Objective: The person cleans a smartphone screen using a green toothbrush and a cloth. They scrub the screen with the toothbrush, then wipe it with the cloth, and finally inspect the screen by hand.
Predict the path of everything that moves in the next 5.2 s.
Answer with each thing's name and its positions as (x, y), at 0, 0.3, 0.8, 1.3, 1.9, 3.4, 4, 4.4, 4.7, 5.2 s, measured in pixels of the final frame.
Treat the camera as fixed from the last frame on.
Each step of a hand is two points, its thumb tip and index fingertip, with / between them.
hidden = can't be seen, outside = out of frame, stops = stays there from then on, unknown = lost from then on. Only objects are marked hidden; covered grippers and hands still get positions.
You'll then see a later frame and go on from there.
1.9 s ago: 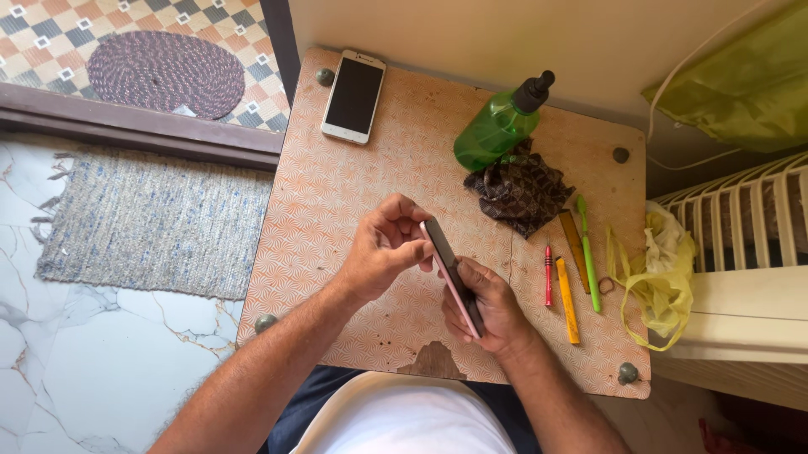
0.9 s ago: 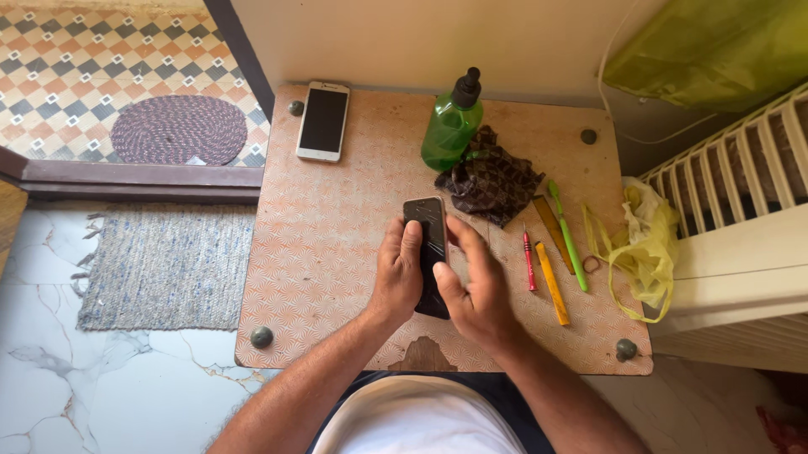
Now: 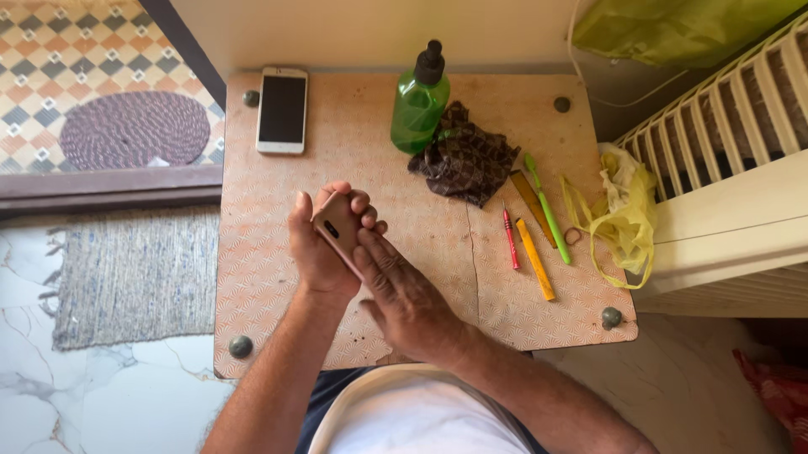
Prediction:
black smartphone with cracked screen: (355, 246) (384, 227) (375, 219) (370, 224) (375, 227) (363, 203) (329, 210) (315, 216) (325, 219) (354, 228)
green toothbrush: (548, 211) (548, 211) (548, 211) (548, 211) (548, 211) (514, 175) (465, 173) (353, 183) (364, 187) (411, 188)
left hand: (298, 191)/(345, 185) (363, 193)/(361, 173) (348, 173)/(353, 161) (338, 167)/(353, 179) (358, 194)/(373, 181) (350, 184)/(382, 179) (317, 203)/(339, 157) (321, 211)/(326, 162) (336, 214)/(338, 166) (374, 223)/(373, 175)
right hand: (355, 305)/(360, 245) (410, 240)/(398, 225) (391, 257)/(386, 221) (382, 279)/(387, 228) (386, 267)/(391, 229) (518, 186)/(524, 180) (460, 176)/(465, 169) (355, 190)/(347, 173) (367, 190)/(359, 179) (406, 196)/(402, 183)

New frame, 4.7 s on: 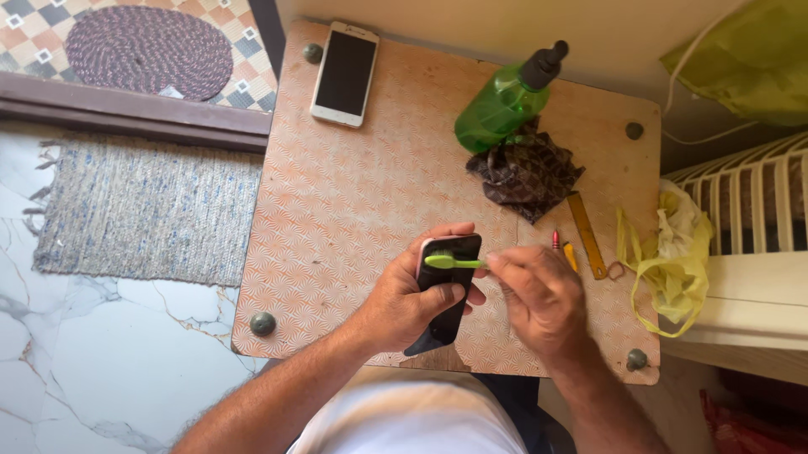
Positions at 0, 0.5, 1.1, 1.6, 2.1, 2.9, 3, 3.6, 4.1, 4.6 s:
black smartphone with cracked screen: (442, 291) (479, 313) (502, 332) (509, 342) (501, 346) (498, 348) (498, 350) (481, 348) stops
green toothbrush: (496, 265) (553, 281) (564, 297) (567, 307) (552, 314) (566, 310) (549, 317) (572, 303) (543, 310) (546, 309)
left hand: (458, 290)/(465, 229) (505, 313)/(510, 253) (531, 334)/(534, 274) (535, 337)/(534, 280) (525, 337)/(533, 285) (526, 340)/(530, 287) (523, 339)/(527, 289) (506, 332)/(512, 282) (495, 332)/(501, 285) (502, 335)/(507, 288)
right hand: (496, 267)/(496, 257) (546, 288)/(551, 276) (570, 304)/(576, 296) (581, 315)/(569, 300) (568, 313)/(553, 315) (575, 323)/(558, 320) (571, 319)/(552, 319) (572, 309)/(564, 304) (553, 322)/(533, 309) (551, 319)/(532, 315)

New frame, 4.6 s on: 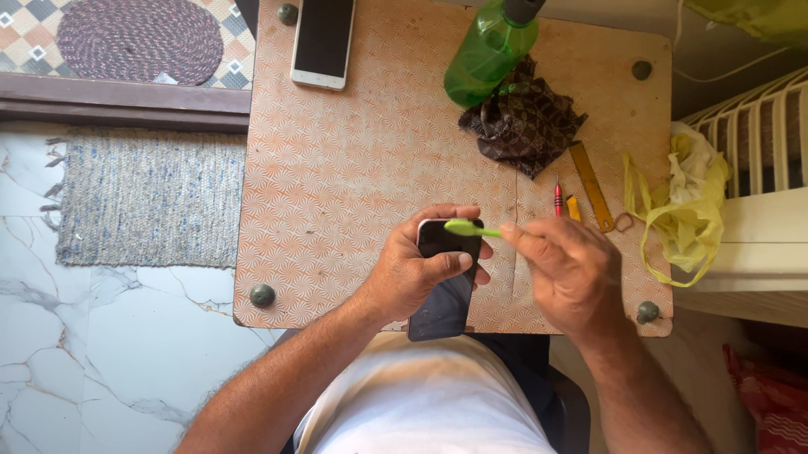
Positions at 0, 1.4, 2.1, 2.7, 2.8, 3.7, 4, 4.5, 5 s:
black smartphone with cracked screen: (444, 279) (405, 198) (394, 149) (397, 147) (398, 146) (404, 159) (410, 180) (442, 275) (456, 317)
green toothbrush: (516, 235) (483, 177) (470, 113) (451, 127) (457, 124) (461, 137) (466, 145) (497, 239) (510, 269)
left hand: (467, 259)/(474, 215) (421, 178)/(434, 135) (409, 126)/(422, 97) (412, 127)/(424, 93) (415, 128)/(427, 96) (419, 140)/(433, 106) (427, 159)/(440, 120) (465, 255)/(479, 207) (482, 298)/(496, 239)
right hand: (518, 241)/(497, 237) (490, 182)/(446, 154) (469, 107)/(431, 78) (453, 118)/(417, 91) (450, 119)/(417, 94) (462, 125)/(427, 105) (466, 149)/(431, 119) (508, 249)/(475, 229) (523, 295)/(490, 274)

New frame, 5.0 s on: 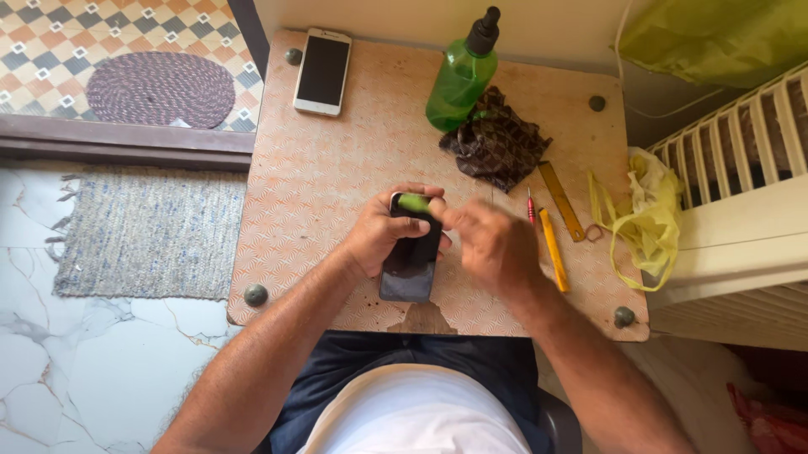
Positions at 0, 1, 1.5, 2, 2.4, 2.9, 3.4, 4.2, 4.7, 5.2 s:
black smartphone with cracked screen: (412, 247) (365, 108) (365, 99) (367, 114) (368, 107) (380, 101) (365, 91) stops
green toothbrush: (457, 216) (442, 99) (433, 87) (418, 88) (442, 97) (435, 83) stops
red precision screwdriver: (530, 213) (530, 213) (530, 213) (530, 213) (530, 213) (529, 195) (578, 199) (526, 191) (527, 205) (523, 203)
left hand: (430, 226)/(442, 187) (373, 88)/(388, 83) (375, 80)/(389, 75) (378, 98)/(387, 87) (376, 94)/(387, 84) (382, 85)/(397, 80) (356, 72)/(385, 64) (357, 82)/(389, 67) stops
right hand: (463, 227)/(434, 205) (432, 99)/(415, 72) (435, 88)/(400, 57) (418, 85)/(384, 57) (433, 90)/(430, 59) (495, 86)/(505, 80) (517, 83)/(522, 85) (387, 35)/(387, 30) (387, 39)/(383, 32) (384, 39)/(381, 34)

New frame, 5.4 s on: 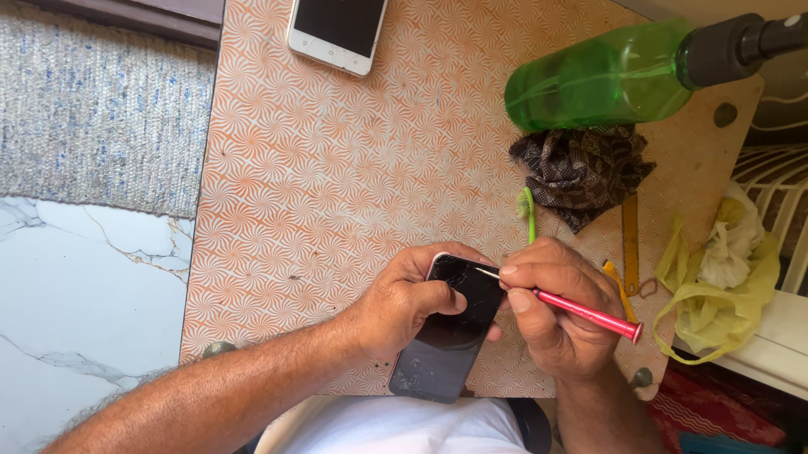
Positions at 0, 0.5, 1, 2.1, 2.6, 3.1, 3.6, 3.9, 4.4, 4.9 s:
black smartphone with cracked screen: (448, 328) (447, 327) (454, 332) (456, 332) (457, 331) (456, 335) (459, 339) (461, 340) (468, 329) (469, 327)
red precision screwdriver: (564, 304) (557, 306) (575, 315) (570, 311) (579, 313) (572, 318) (593, 330) (588, 328) (627, 344) (671, 384)
left hand: (453, 306)/(495, 275) (454, 304)/(493, 274) (460, 308)/(499, 276) (464, 310)/(504, 279) (461, 309)/(503, 278) (461, 312)/(500, 281) (461, 316)/(506, 285) (461, 322)/(504, 288) (469, 326)/(505, 287) (467, 305)/(492, 265)
right hand: (516, 288)/(511, 274) (508, 287)/(507, 274) (526, 293)/(523, 280) (519, 291)/(517, 279) (527, 292)/(524, 279) (521, 296)/(521, 283) (540, 305)/(535, 292) (538, 303)/(532, 293) (569, 311)/(573, 302) (609, 382)/(602, 366)

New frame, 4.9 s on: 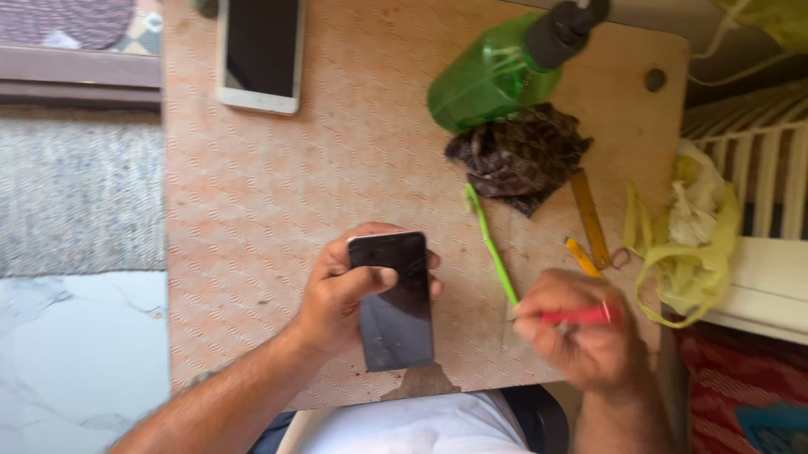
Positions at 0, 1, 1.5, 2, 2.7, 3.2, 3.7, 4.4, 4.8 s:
black smartphone with cracked screen: (393, 300) (387, 311) (381, 314) (384, 319) (388, 321) (391, 322) (392, 319) (391, 332) (391, 333)
green toothbrush: (494, 253) (501, 290) (448, 268) (462, 262) (465, 273) (491, 266) (474, 271) (465, 288) (467, 286)
red precision screwdriver: (566, 317) (549, 254) stops
left hand: (386, 280)/(408, 242) (372, 293)/(410, 226) (383, 297)/(406, 231) (395, 301)/(415, 241) (400, 304)/(421, 245) (401, 305)/(420, 246) (407, 302)/(426, 244) (405, 316)/(428, 256) (408, 314)/(426, 258)
right hand: (523, 328)/(518, 315) (501, 308)/(492, 279) (462, 281)/(427, 265) (471, 270)/(449, 258) (480, 285)/(451, 272) (501, 274)/(483, 269) (491, 279)/(457, 265) (487, 290)/(452, 287) (488, 294)/(453, 287)

